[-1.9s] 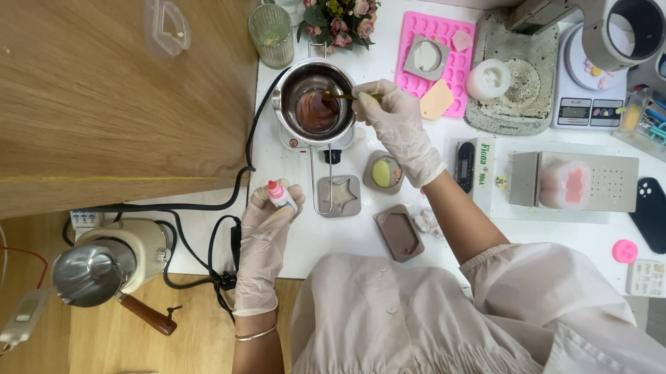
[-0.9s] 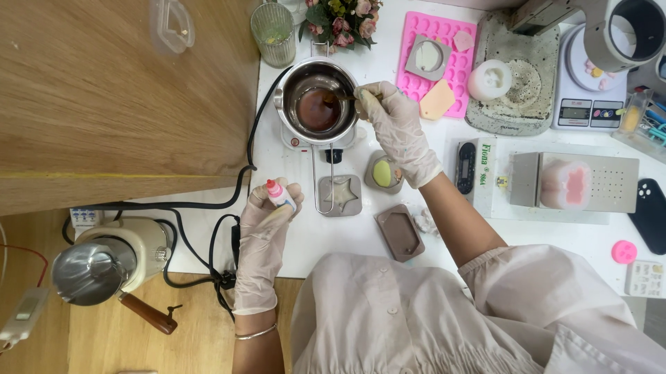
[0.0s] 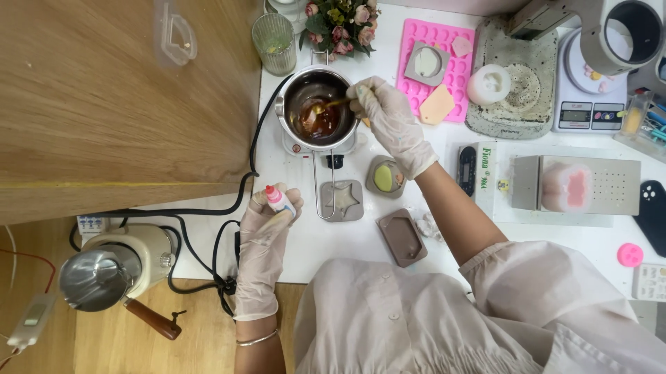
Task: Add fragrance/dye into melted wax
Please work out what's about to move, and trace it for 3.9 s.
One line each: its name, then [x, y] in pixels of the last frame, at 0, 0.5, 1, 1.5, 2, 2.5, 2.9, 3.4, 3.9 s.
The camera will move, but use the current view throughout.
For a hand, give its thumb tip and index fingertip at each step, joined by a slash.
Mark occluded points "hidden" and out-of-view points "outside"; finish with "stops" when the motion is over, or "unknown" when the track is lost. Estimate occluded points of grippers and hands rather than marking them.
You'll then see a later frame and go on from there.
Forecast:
right hand: [357, 92]/[348, 99] [354, 92]/[346, 97] [349, 89]/[345, 95] [348, 88]/[342, 96] [352, 86]/[348, 94] [349, 81]/[345, 89] stops

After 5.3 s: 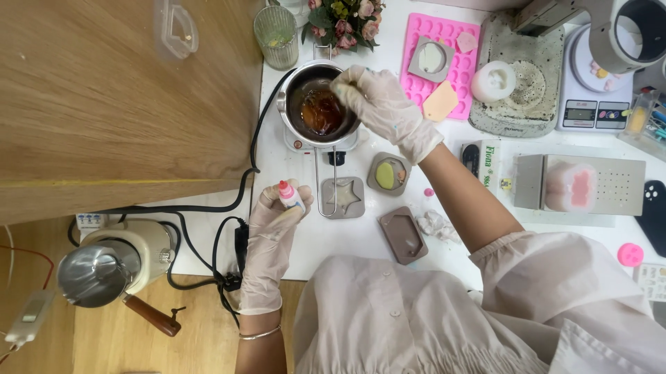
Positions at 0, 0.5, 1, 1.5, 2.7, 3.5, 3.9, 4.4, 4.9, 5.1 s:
small dye bottle with red nozzle: [290, 196] [291, 197] [297, 196] [293, 193] [330, 199] [331, 199] [330, 199] stops
gold metal spoon: [329, 96] [350, 109] [329, 122] [333, 121] [326, 131] [326, 135] stops
left hand: [294, 211]/[288, 188] [286, 205]/[289, 187] [292, 208]/[292, 187] [301, 210]/[290, 186] [334, 211]/[332, 191] [334, 212]/[332, 189] [334, 212]/[331, 189] stops
right hand: [342, 83]/[341, 88] [366, 119]/[362, 111] [342, 161]/[329, 144] [340, 150]/[329, 136] [339, 150]/[328, 145] [337, 155]/[327, 143] [334, 156]/[324, 151] stops

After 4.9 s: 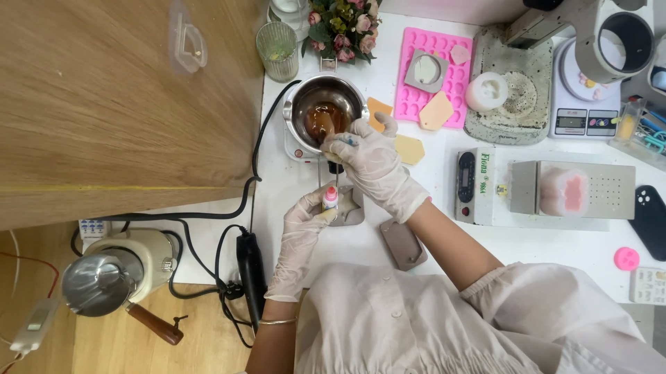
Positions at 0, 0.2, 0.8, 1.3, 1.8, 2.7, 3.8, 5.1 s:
gold metal spoon: [330, 133] [330, 136] [326, 132] [324, 133] [328, 135] [330, 132] [334, 124] [337, 121]

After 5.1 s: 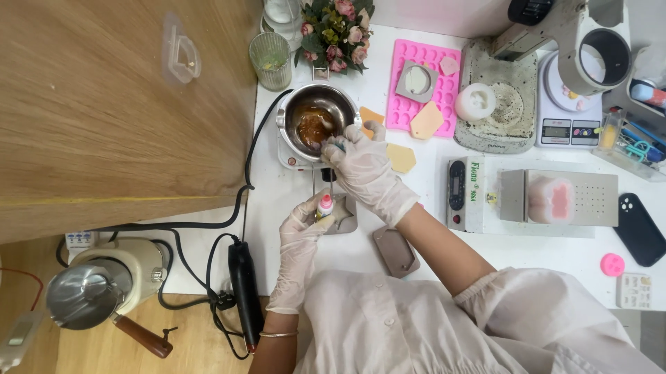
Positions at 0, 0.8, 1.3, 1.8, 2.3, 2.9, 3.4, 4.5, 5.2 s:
gold metal spoon: [330, 131] [325, 141] [344, 132] [349, 131] [343, 137] [329, 130] [330, 132] [321, 130] [320, 140]
right hand: [330, 162]/[324, 152] [334, 163]/[325, 155] [362, 147]/[353, 138] [378, 143]/[370, 134] [368, 152]/[361, 138] [361, 161]/[336, 146] [360, 159]/[335, 145] [349, 157]/[326, 146] [333, 161]/[324, 156]

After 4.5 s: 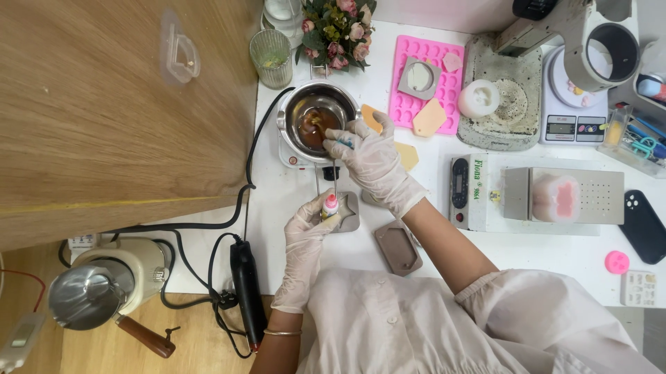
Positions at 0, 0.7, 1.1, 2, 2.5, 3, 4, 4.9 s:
right hand: [349, 157]/[325, 146] [333, 162]/[324, 156] [334, 165]/[322, 155] [331, 161]/[321, 148] [329, 157]/[322, 149] [331, 156]/[322, 150] [335, 152]/[325, 148] [351, 146]/[346, 135]

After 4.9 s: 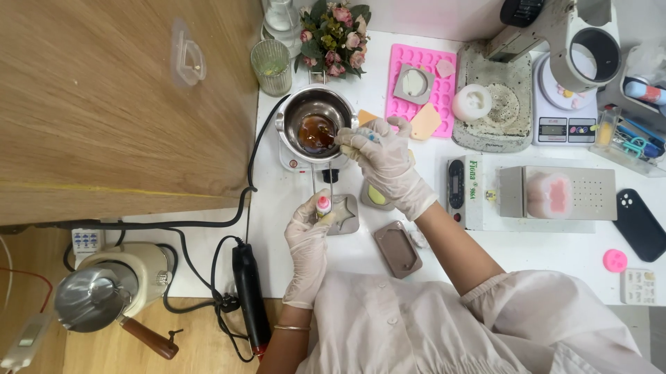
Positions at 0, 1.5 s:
small dye bottle with red nozzle: [324, 206] [384, 215]
gold metal spoon: [326, 137] [347, 119]
left hand: [332, 215]/[321, 196] [384, 234]/[377, 205]
right hand: [344, 151]/[339, 140] [435, 216]/[427, 200]

